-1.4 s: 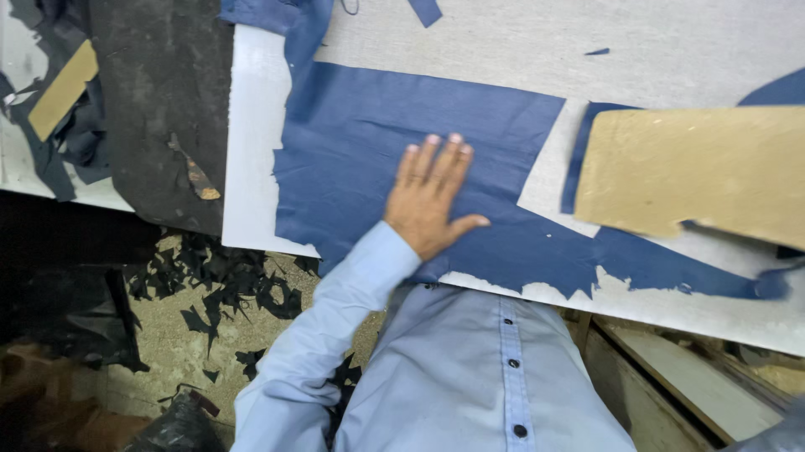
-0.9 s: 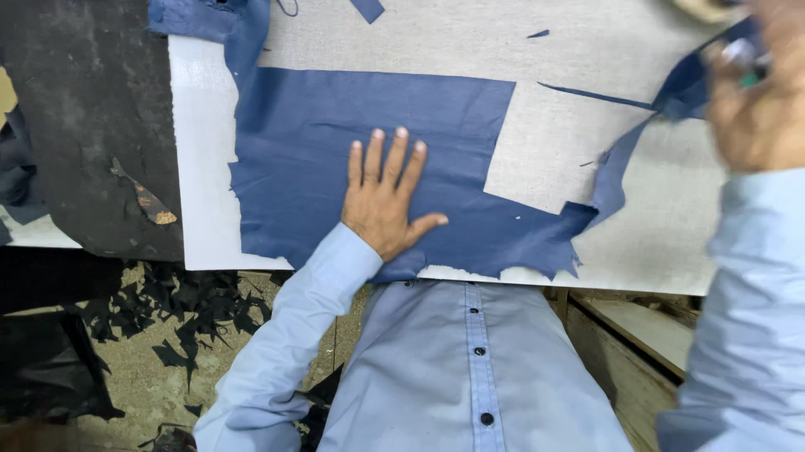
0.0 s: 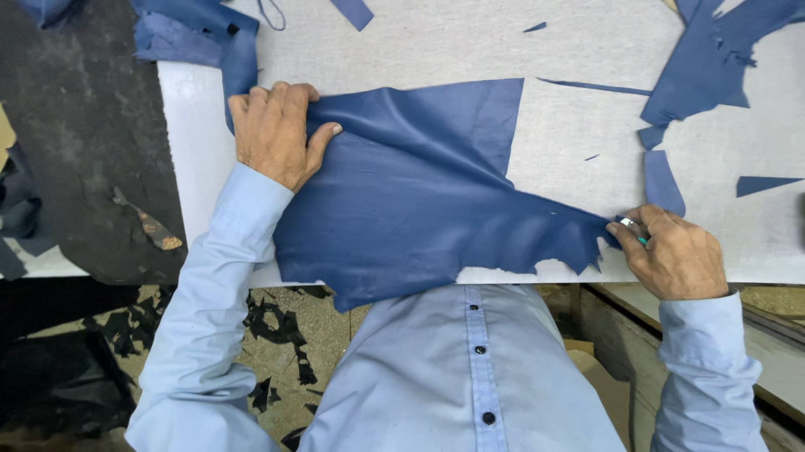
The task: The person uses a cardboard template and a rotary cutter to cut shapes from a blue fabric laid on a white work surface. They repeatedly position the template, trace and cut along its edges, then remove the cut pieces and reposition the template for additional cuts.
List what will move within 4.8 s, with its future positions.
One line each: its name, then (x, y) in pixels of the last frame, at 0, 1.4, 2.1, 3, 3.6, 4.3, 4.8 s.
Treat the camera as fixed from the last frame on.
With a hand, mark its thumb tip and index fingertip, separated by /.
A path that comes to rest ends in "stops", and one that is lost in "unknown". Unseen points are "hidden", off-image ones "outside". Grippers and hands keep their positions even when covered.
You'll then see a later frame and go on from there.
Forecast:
rectangular cardboard template with a hole: hidden hidden hidden outside outside (687, 110) (533, 127)
large blue leather sheet: (396, 195) (522, 169) (516, 186) stops
teal-handled cutter: (635, 232) (680, 121) (590, 209) (703, 291) outside outside (659, 188)
left hand: (337, 126)/(311, 100) (500, 191)/(472, 102) (506, 165)/(483, 71) (446, 234)/(423, 145) (462, 206)/(411, 138) (466, 212)/(432, 173) (406, 165)/(399, 141)
right hand: (611, 230)/(632, 222) (673, 100)/(685, 105) (575, 184)/(613, 156) (688, 256)/(733, 244) outside (796, 202)/(790, 212) (636, 147)/(640, 137)

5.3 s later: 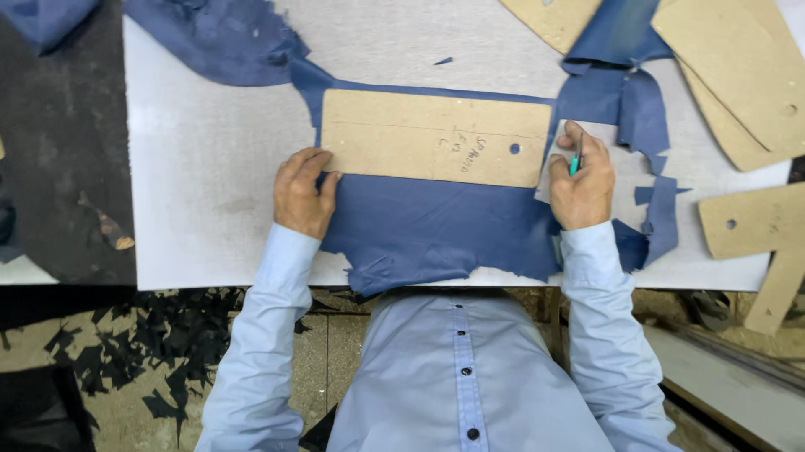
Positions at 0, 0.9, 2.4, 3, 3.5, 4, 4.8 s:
rectangular cardboard template with a hole: (435, 138) (438, 141) (475, 268) (441, 142) (443, 142) (431, 139) (443, 134)
teal-handled cutter: (575, 163) (590, 207) (641, 274) (547, 234) (544, 237) (533, 236) (512, 286)
ragged blue leather offcut: (214, 38) (214, 38) (214, 38) (214, 38) (214, 38) (214, 38) (213, 58)
left hand: (334, 174)/(326, 153) (300, 166)/(286, 137) (332, 280)/(353, 259) (332, 185)/(325, 160) (332, 174)/(327, 158) (327, 172)/(323, 158) (311, 40)/(271, 56)
right hand: (553, 157)/(562, 125) (560, 190)/(569, 169) (596, 251)/(601, 247) (546, 217)/(541, 192) (546, 232)/(543, 198) (537, 231)/(537, 228) (484, 270)/(478, 260)

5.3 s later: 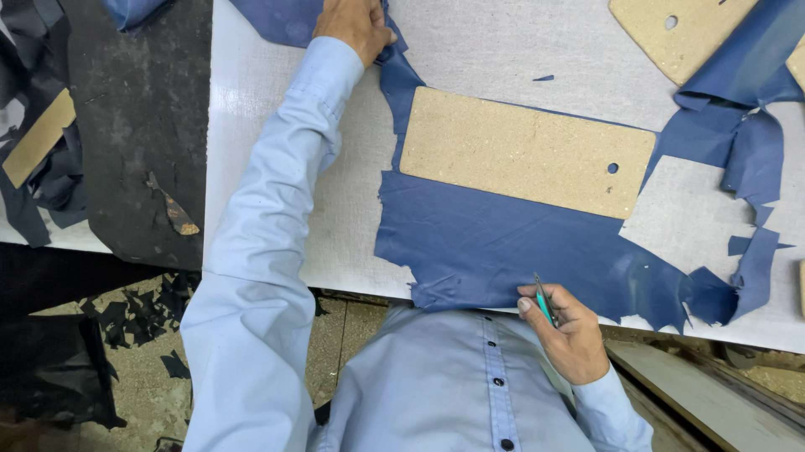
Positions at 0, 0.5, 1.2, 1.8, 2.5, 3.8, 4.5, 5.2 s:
teal-handled cutter: (543, 304) (536, 301) (621, 246) (597, 249) (653, 216) (444, 92) (611, 134) (463, 198)
ragged blue leather offcut: (289, 18) outside (321, 2) stops
left hand: (404, 23)/(381, 22) outside (400, 171)/(396, 152) (379, 172)/(383, 160) (484, 177)/(489, 154) (537, 256)/(512, 164) (511, 266)/(499, 169) (480, 109)/(521, 101)
right hand: (523, 306)/(520, 294) (517, 299)/(522, 287) (614, 241)/(629, 213) (598, 251)/(613, 213) (646, 224)/(661, 202) (459, 98)/(452, 84) (634, 150)/(607, 128) (465, 209)/(471, 187)

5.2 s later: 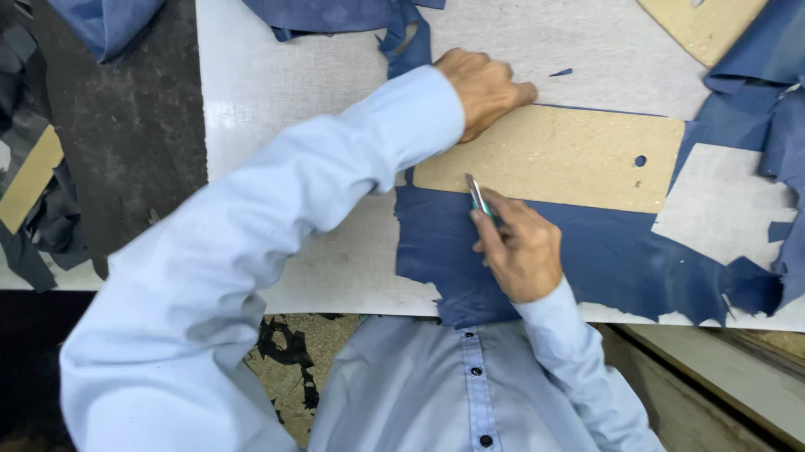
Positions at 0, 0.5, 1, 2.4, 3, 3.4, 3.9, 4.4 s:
rectangular cardboard template with a hole: (548, 156) (548, 156) (548, 156) (548, 156) (544, 157) (558, 175) (402, 119) (393, 122)
teal-handled cutter: (481, 203) (452, 208) (426, 212) (667, 308) (706, 249) (709, 286) (594, 292) (610, 293)
left hand: (489, 106)/(532, 93) (568, 127)/(573, 108) (579, 126)/(535, 96) (439, 183)/(487, 97) (465, 172)/(482, 85) (467, 133)/(468, 114) (302, 129)/(295, 113) (321, 139)/(315, 116)
right hand: (484, 215)/(487, 191) (424, 154)/(429, 159) (427, 242)/(430, 217) (641, 276)/(671, 261) (678, 230)/(711, 209) (686, 259)/(712, 243) (561, 287)/(627, 257) (584, 287)/(639, 260)

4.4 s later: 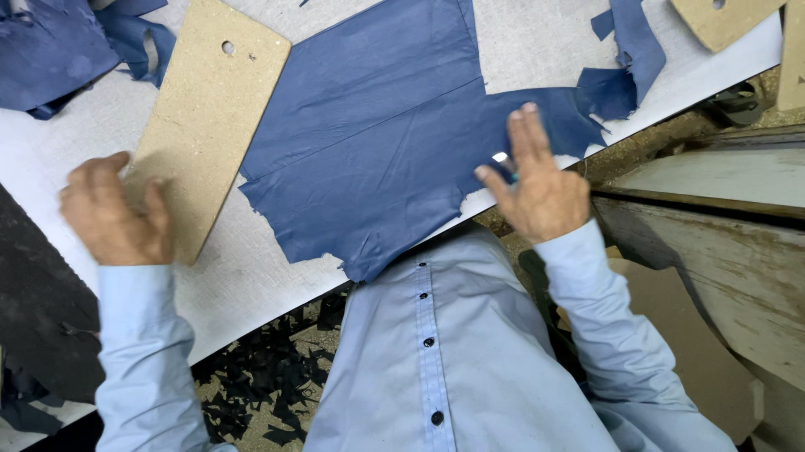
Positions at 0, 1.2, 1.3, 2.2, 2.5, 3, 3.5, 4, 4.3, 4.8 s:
rectangular cardboard template with a hole: (205, 126) (201, 127) (201, 127) (201, 127) (201, 127) (201, 127) (201, 127) (199, 123) (206, 125) (178, 144)
large blue leather sheet: (375, 176) (375, 176) (375, 176) (406, 112) (402, 104) (401, 95) (399, 124) stops
teal-handled cutter: (506, 167) (605, 158) (663, 128) (682, 8) (733, 14) (679, 53) (478, 111) (506, 125) (565, 155) (497, 194)
right hand: (480, 176)/(514, 122) (576, 132)/(603, 99) (616, 120)/(656, 88) outside outside (661, 26)/outside (463, 125)/(487, 64) (482, 146)/(524, 78) (528, 138)/(559, 101) (463, 176)/(470, 143)

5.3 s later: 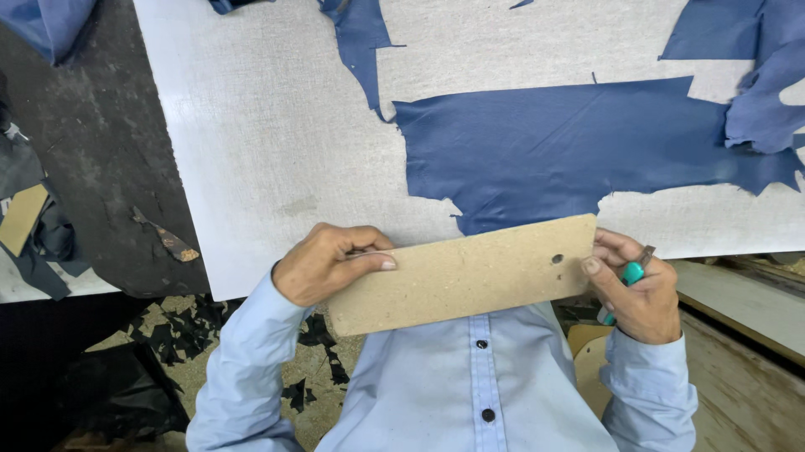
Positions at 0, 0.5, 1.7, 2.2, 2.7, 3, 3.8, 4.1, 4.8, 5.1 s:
rectangular cardboard template with a hole: (463, 272) (551, 189) (533, 129) (549, 135) (551, 135) (547, 136) (547, 134) (550, 133) (543, 172) (546, 170)
teal-handled cutter: (629, 279) (698, 233) (677, 258) (656, 226) (661, 230) (661, 230) (659, 229) (668, 215) (567, 331) (571, 326)
left hand: (390, 263)/(393, 258) (406, 202)/(408, 165) (415, 144)/(414, 126) (443, 141)/(398, 93) (410, 204)/(389, 165) (413, 200)/(403, 174) (413, 195)/(409, 181) (424, 190)/(415, 164) (410, 195)/(410, 164) (409, 194)/(407, 166)
right hand: (592, 259)/(591, 229) (663, 211)/(660, 197) (661, 225)/(684, 207) (638, 203)/(648, 185) (647, 214)/(646, 210) (649, 216)/(643, 212) (650, 217)/(644, 208) (646, 193)/(666, 174) (512, 303)/(523, 286) (523, 301)/(529, 282)

